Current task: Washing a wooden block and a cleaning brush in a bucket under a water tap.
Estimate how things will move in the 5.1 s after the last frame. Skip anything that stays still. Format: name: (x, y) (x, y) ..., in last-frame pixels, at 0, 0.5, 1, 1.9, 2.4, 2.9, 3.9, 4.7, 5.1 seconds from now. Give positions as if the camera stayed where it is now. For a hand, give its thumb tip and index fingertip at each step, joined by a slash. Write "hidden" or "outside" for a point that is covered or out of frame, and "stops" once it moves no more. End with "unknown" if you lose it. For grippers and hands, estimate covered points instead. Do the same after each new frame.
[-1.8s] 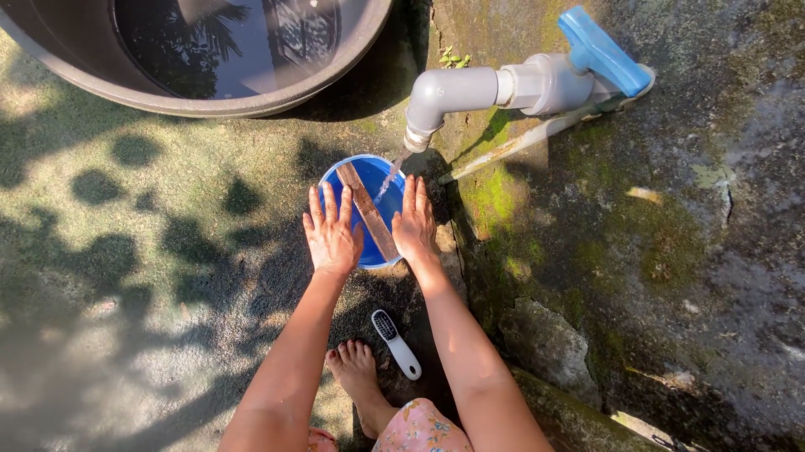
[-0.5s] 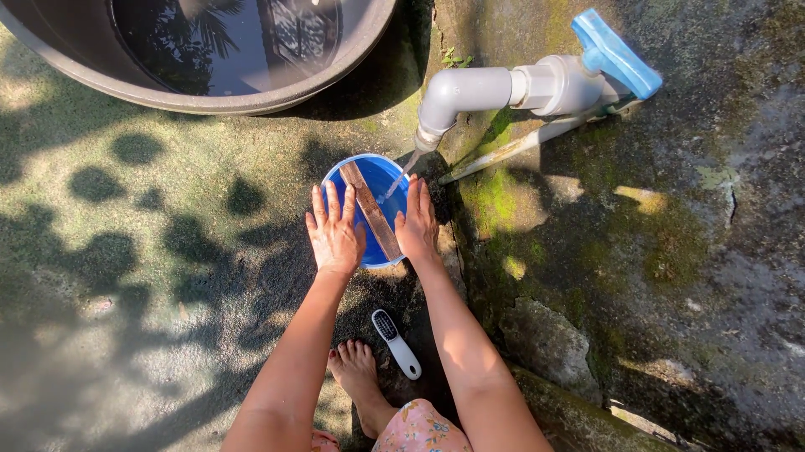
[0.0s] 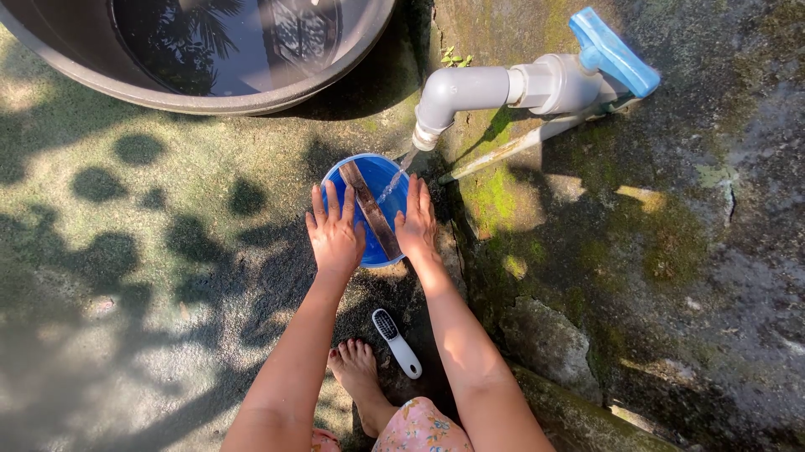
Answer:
left hand: (361, 226)/(349, 186) (359, 228)/(348, 187) (356, 227)/(345, 186) (352, 220)/(338, 180) (350, 216)/(335, 177) (343, 208)/(329, 167) (344, 206)/(331, 167) (337, 206)/(324, 167) (335, 204)/(324, 164)
right hand: (400, 213)/(413, 176) (400, 216)/(413, 177) (397, 213)/(410, 176) (390, 205)/(401, 165) (391, 202)/(401, 162) (385, 194)/(395, 155) (386, 195)/(398, 157) (380, 194)/(392, 156) (379, 193)/(391, 155)

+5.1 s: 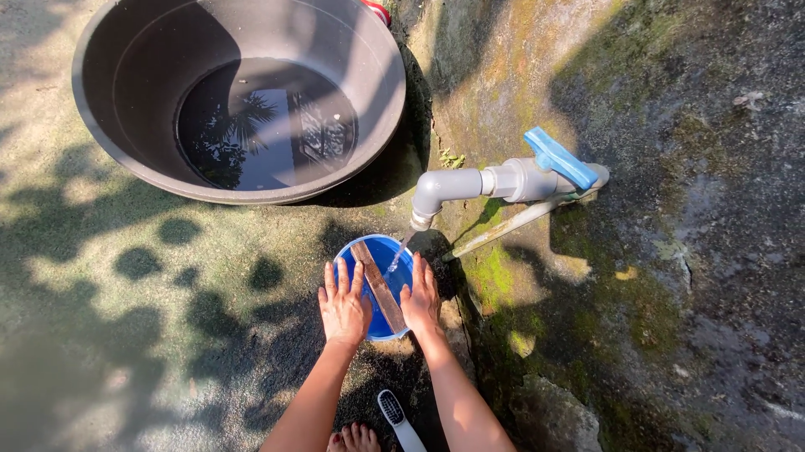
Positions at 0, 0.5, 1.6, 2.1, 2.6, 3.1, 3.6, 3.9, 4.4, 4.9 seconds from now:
left hand: (366, 299)/(359, 263) (369, 290)/(362, 255) (384, 288)/(359, 258) stops
right hand: (406, 290)/(417, 256) (407, 284)/(419, 250) (397, 268)/(407, 237) (403, 269)/(413, 238) (399, 272)/(408, 238) (402, 265)/(411, 236) stops

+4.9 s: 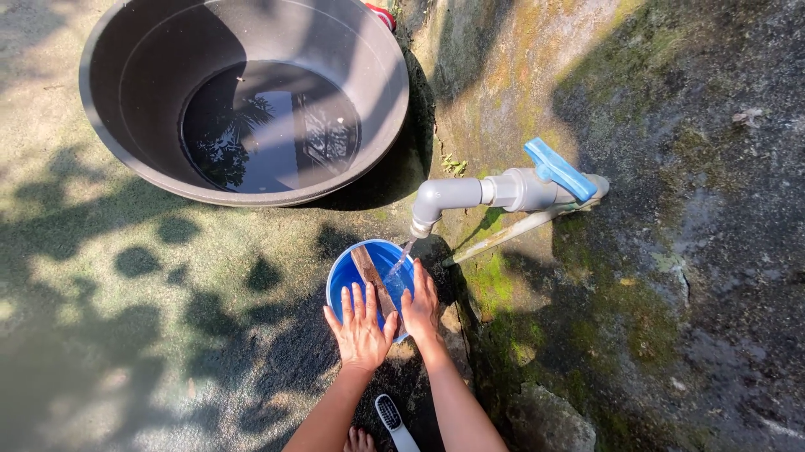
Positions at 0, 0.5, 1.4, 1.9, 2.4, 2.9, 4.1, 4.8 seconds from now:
left hand: (394, 313)/(369, 284) (393, 310)/(366, 279) (396, 319)/(370, 287) (397, 319)/(372, 286) (397, 321)/(371, 288) (403, 323)/(377, 290) (406, 328)/(382, 297) (406, 329)/(381, 297)
right hand: (406, 291)/(417, 257) (406, 285)/(417, 255) (411, 296)/(421, 265) (413, 292)/(428, 268) (540, 170)/(574, 128) (533, 152)/(544, 141) (527, 147)/(539, 132) (525, 147)/(537, 133)

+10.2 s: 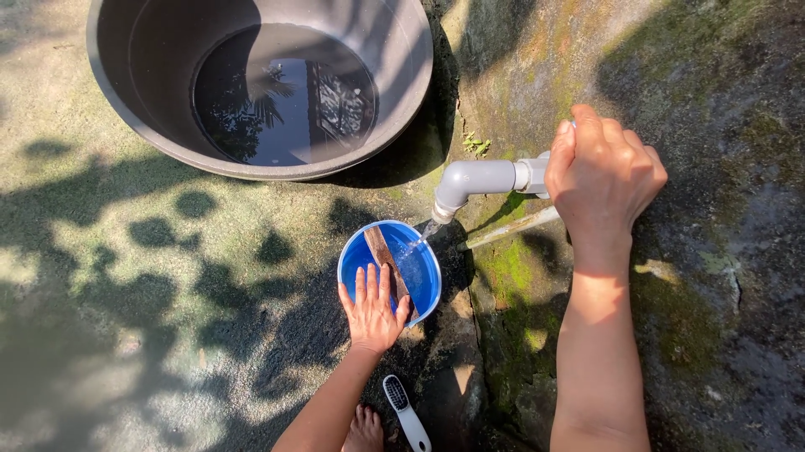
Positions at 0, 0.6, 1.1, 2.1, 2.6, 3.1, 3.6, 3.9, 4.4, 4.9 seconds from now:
right hand: (569, 123)/(577, 110) (574, 127)/(581, 110) (569, 127)/(583, 108) (571, 115)/(584, 119) (565, 111)/(583, 102) (558, 105)/(581, 94) (550, 103)/(572, 90) (550, 100)/(572, 88) (555, 103)/(571, 95) (563, 106)/(581, 97)

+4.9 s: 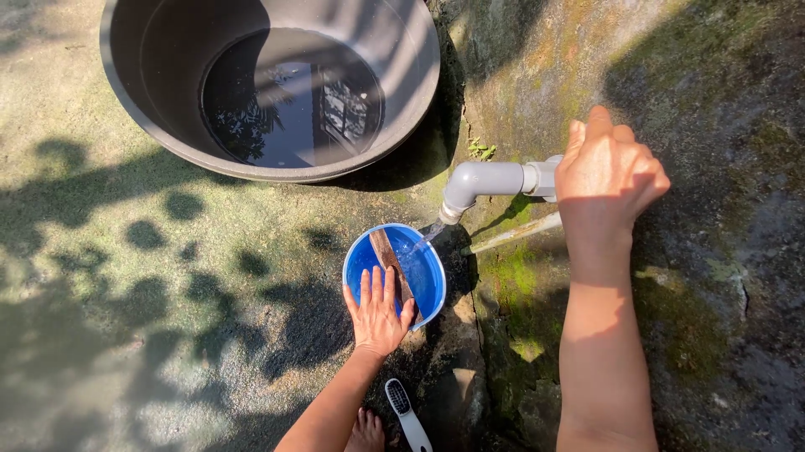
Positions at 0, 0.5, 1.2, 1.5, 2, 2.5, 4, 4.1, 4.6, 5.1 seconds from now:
right hand: (578, 126)/(596, 119) (581, 124)/(602, 116) (586, 126)/(605, 121) (586, 123)/(611, 112) (593, 133)/(611, 126) (592, 131)/(613, 129) (585, 128)/(607, 116) (589, 123)/(610, 108) (591, 122)/(615, 111) (593, 120)/(618, 107)

